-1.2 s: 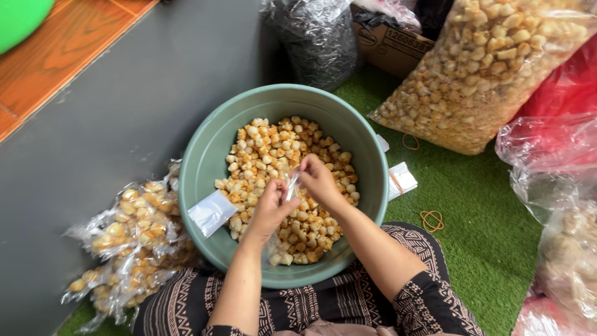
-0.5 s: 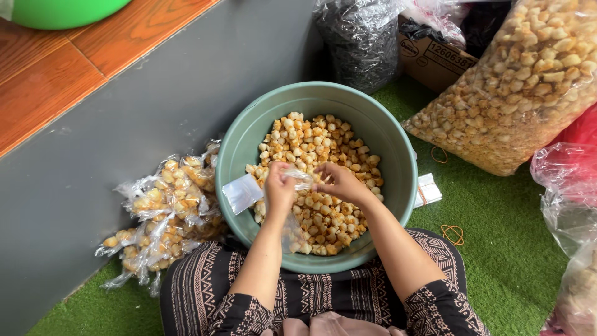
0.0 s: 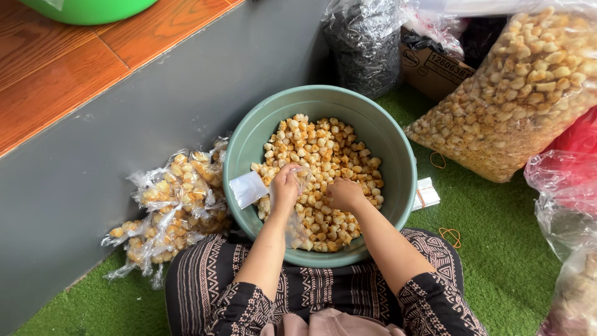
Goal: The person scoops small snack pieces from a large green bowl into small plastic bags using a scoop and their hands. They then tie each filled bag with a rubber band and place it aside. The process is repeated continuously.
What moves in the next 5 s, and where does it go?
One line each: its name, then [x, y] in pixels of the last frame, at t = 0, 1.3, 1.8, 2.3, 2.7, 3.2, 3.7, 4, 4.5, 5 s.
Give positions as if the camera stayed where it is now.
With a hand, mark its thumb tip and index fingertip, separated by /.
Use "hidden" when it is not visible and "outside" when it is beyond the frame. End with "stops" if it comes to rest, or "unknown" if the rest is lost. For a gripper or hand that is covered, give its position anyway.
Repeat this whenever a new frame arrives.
small clear plastic bag: [298, 201] [302, 196] [303, 196] [306, 193] [303, 198] [296, 193] [302, 194] [302, 194] [296, 194] [303, 189]
left hand: [291, 172]/[301, 166] [298, 165]/[304, 162] [298, 167]/[305, 165] [299, 167]/[306, 165] [297, 165]/[306, 165] [281, 160]/[287, 156] [291, 162]/[300, 160] [290, 162]/[299, 159] [283, 159]/[290, 157] [296, 162]/[295, 148]
right hand: [331, 204]/[328, 195] [325, 167]/[330, 159] [339, 185]/[335, 170] [317, 173]/[319, 163] [313, 185]/[305, 180] [304, 201]/[296, 185] [312, 178]/[316, 169] [320, 170]/[320, 160] [314, 193]/[305, 184] [320, 178]/[318, 173]

